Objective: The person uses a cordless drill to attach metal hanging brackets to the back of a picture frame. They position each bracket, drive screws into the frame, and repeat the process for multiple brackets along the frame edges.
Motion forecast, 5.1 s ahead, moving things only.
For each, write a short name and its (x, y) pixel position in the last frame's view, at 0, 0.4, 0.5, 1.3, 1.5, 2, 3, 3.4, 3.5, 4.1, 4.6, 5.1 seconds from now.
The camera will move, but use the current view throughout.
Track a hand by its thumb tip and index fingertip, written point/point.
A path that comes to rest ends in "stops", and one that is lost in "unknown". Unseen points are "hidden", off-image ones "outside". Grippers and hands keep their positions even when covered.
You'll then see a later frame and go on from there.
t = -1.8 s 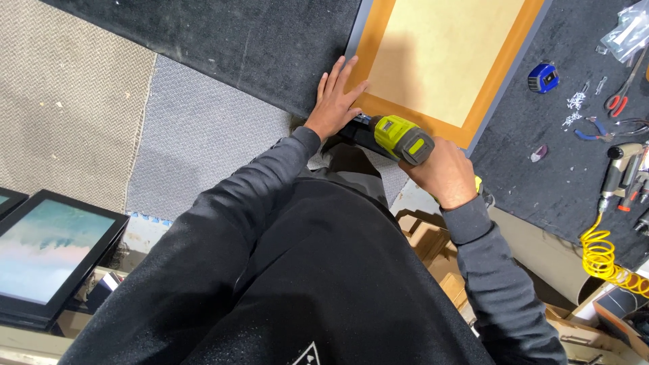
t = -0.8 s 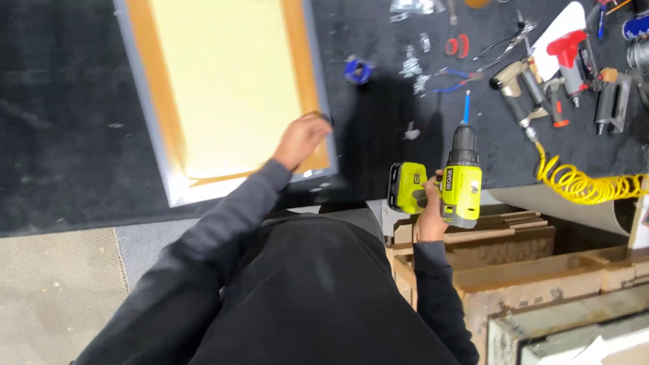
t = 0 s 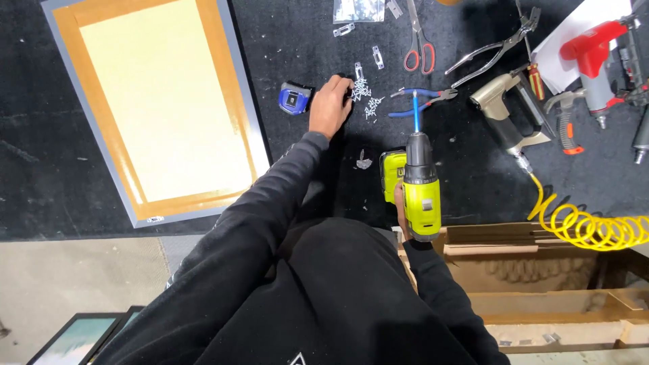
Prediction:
lime green cordless drill: (420, 197) (412, 201) (412, 200) (423, 181) (421, 181) (414, 186) (336, 213) (238, 250) (212, 263) (96, 267) (86, 261) (90, 259)
gray picture frame with taped brown backing: (154, 101) (154, 101) (154, 101) (154, 101) (154, 101) (154, 101) (154, 101) (154, 101) (154, 101) (185, 94) (183, 90) (182, 95)
small silver screw: hidden hidden hidden hidden hidden hidden (202, 174) (93, 227) (80, 236) (167, 207) hidden hidden
left hand: (350, 102)/(350, 90) (354, 99)/(353, 91) (356, 97)/(354, 90) (357, 89)/(360, 86) (363, 89)/(366, 87) (363, 90)/(367, 86) (199, 174)/(197, 168) (95, 231)/(97, 229) (81, 236)/(82, 235) (158, 201)/(167, 198) (161, 204)/(171, 199) (156, 208)/(168, 206)
right hand: (396, 193)/(400, 187) (395, 213)/(397, 207) (395, 218)/(397, 211) (405, 175)/(406, 170) (412, 180)/(405, 179) (395, 182)/(399, 182) (314, 223)/(316, 216) (226, 264)/(227, 252) (202, 272)/(205, 268) (94, 287)/(115, 271) (76, 283)/(109, 258) (83, 283)/(114, 259)

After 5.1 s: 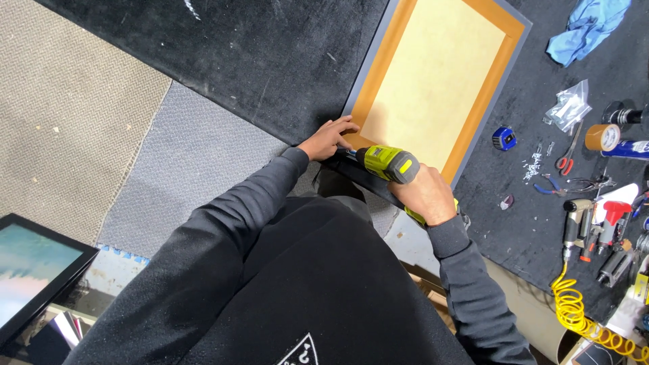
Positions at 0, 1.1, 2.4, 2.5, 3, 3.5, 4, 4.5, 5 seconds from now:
lime green cordless drill: (390, 164) (380, 160) (381, 161) (383, 163) (457, 182) (568, 241) (537, 237) (571, 251) (571, 251)
gray picture frame with taped brown backing: (436, 79) (437, 76) (437, 73) (439, 72) (437, 86) (457, 96) (438, 93) (436, 82) (419, 82)
left hand: (337, 142)/(356, 149) (338, 139)/(360, 134) (342, 139)/(361, 136) (347, 141)/(363, 136) (354, 153)/(364, 137) (382, 175)/(401, 159) (455, 203)/(459, 191) (407, 198)/(423, 177) (375, 192)/(391, 173)
right hand: (382, 182)/(402, 176) (368, 173)/(388, 166) (379, 178)/(393, 167) (386, 178)/(399, 166) (445, 203)/(457, 190) (562, 231)/(564, 231) (534, 236)/(533, 234) (501, 252)/(516, 254) (484, 173)/(492, 154)

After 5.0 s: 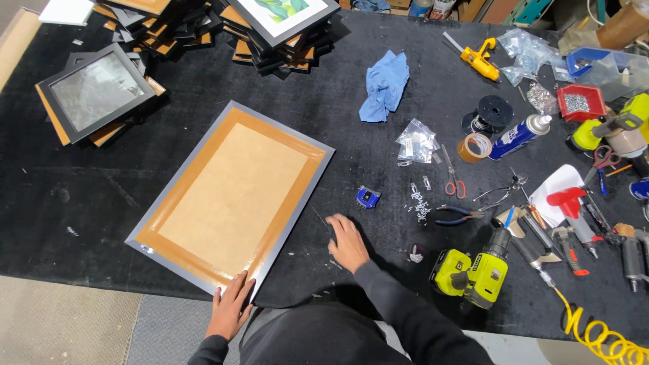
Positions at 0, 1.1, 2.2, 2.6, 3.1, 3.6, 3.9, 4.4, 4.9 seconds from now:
gray picture frame with taped brown backing: (233, 199) (240, 195) (232, 193) (252, 198) (259, 195) (276, 185) (273, 186) (273, 187) (276, 198)
small metal hanging bracket: (426, 182) (426, 182) (426, 182) (426, 182) (426, 182) (426, 182) (431, 183) (432, 180) (311, 260)
left hand: (249, 305)/(253, 280) (159, 257)/(140, 266) (182, 229)/(170, 218) (195, 246)/(182, 228) (203, 277)/(190, 256) (218, 261)/(206, 240) (217, 262)/(205, 239) (218, 259)/(205, 237) (311, 260)/(307, 253)
right hand: (335, 241)/(327, 221) (297, 277)/(286, 255) (306, 234)/(324, 219) (322, 266)/(335, 251) (343, 278)/(341, 267) (429, 192)/(439, 184) (434, 189)/(436, 185) (432, 182)/(432, 183) (313, 261)/(312, 254)

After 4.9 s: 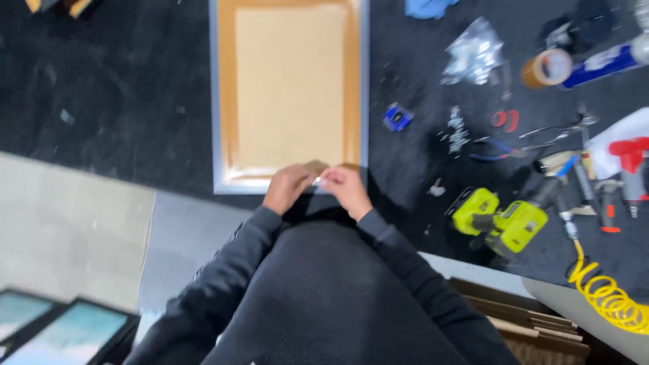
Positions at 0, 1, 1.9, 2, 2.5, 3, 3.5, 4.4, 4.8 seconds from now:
blue tape measure: (398, 117) (398, 117) (391, 116) (383, 114) (238, 217) (202, 208) (202, 204) (190, 222) (209, 220)
small metal hanging bracket: (317, 181) (291, 190) (395, 179) stops
left hand: (317, 182)/(314, 174) (289, 189)/(286, 187) (220, 203)/(222, 194) (235, 195)/(235, 184) (246, 214)/(257, 183) (216, 203)/(218, 208) (216, 195)/(217, 202) (206, 208)/(210, 217) (220, 217)/(225, 223)
right hand: (320, 182)/(319, 175) (297, 191)/(296, 189) (379, 127)/(398, 103) (371, 128)/(383, 106) (230, 228)/(247, 195) (311, 193)/(318, 197) (301, 186)/(304, 190) (297, 214)/(294, 217) (292, 253)/(284, 242)

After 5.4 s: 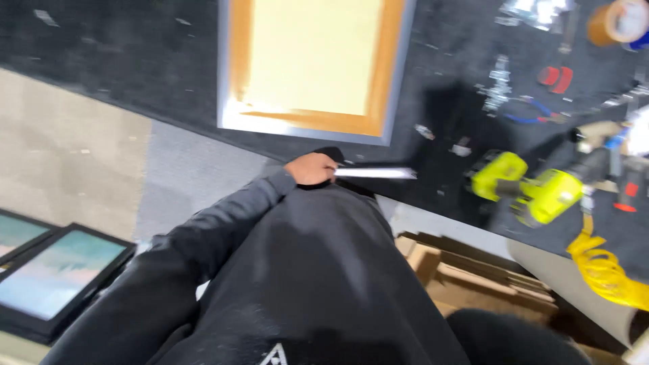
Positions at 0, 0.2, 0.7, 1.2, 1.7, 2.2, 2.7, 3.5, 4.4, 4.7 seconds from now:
blue tape measure: (320, 177) (336, 172) (385, 126) (431, 84) stops
small metal hanging bracket: (425, 132) (425, 132) (420, 138) (355, 139) (309, 134) (306, 133) (306, 134) (307, 135) hidden hidden
left hand: (333, 172)/(333, 182) (349, 156)/(352, 167) (435, 88)/(435, 84) (306, 93)/(311, 81) (267, 165)/(262, 147) (264, 163)/(262, 147) (264, 162)/(261, 149) (264, 160)/(260, 150) (317, 124)/(325, 121) (359, 108)/(365, 103)
right hand: (439, 121)/(436, 112) (462, 112)/(462, 104) (416, 142)/(423, 136) (355, 143)/(354, 136) (308, 139)/(310, 130) (308, 140)/(312, 132) (308, 141)/(312, 132) (306, 142)/(311, 132) (476, 94)/(484, 90) (480, 91)/(487, 86)

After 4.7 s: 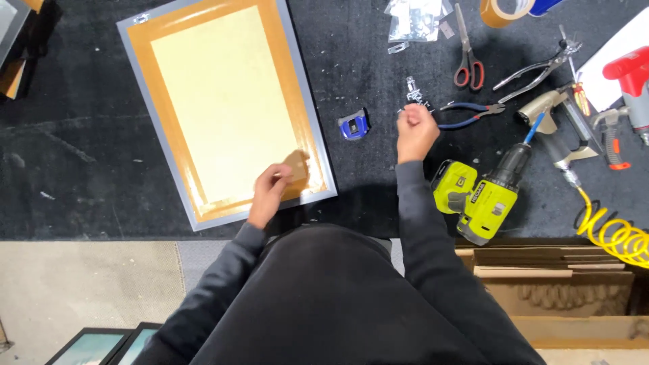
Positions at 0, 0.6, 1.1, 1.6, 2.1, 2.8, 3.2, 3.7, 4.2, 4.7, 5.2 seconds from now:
lime green cordless drill: (487, 207) (487, 207) (487, 207) (487, 207) (481, 198) (388, 223) (383, 227) (380, 226) (300, 235) (242, 248) (223, 248)
small silver screw: (402, 111) hidden hidden hidden hidden (292, 201) (288, 202) (279, 200) (254, 191) (271, 188) hidden
left hand: (287, 175)/(291, 169) (312, 173)/(320, 175) (306, 185)/(314, 184) (289, 185)/(296, 185) (292, 191)/(297, 195) (289, 196)/(296, 199) (288, 199)/(293, 204) (279, 199)/(283, 201) (248, 190)/(261, 189) (263, 186)/(279, 191) (272, 192)/(290, 199)
right hand: (398, 113)/(401, 108) (310, 185)/(308, 164) (312, 198)/(300, 177) (436, 219)/(465, 225) (461, 187)/(481, 179) (382, 238)/(395, 210) (379, 242)/(396, 210) (375, 237)/(385, 212) (308, 245)/(311, 225) (245, 254)/(278, 241) (231, 261)/(258, 250)

